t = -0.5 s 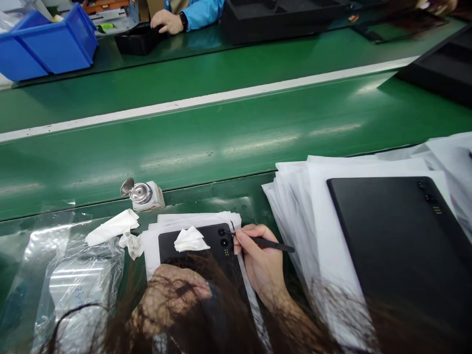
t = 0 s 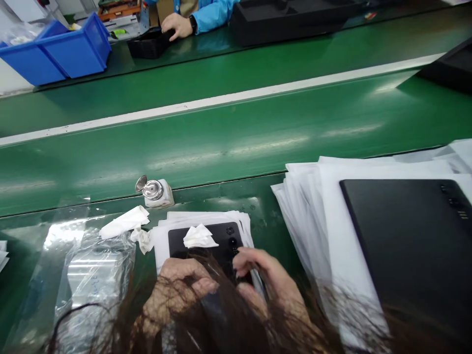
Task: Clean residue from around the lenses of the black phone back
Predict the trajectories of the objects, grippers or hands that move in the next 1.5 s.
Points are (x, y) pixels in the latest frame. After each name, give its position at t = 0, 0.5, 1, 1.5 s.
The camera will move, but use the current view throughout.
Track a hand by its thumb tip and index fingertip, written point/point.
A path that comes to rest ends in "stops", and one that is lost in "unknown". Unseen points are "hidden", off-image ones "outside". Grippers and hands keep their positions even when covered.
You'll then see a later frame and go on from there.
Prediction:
black tweezers: (260, 284) (274, 287) (275, 289) (281, 302)
left hand: (212, 282)/(212, 290) (211, 280)/(212, 282) stops
right hand: (240, 271)/(238, 250) (262, 286)/(241, 267) (236, 279)/(242, 285) (238, 287)/(247, 298)

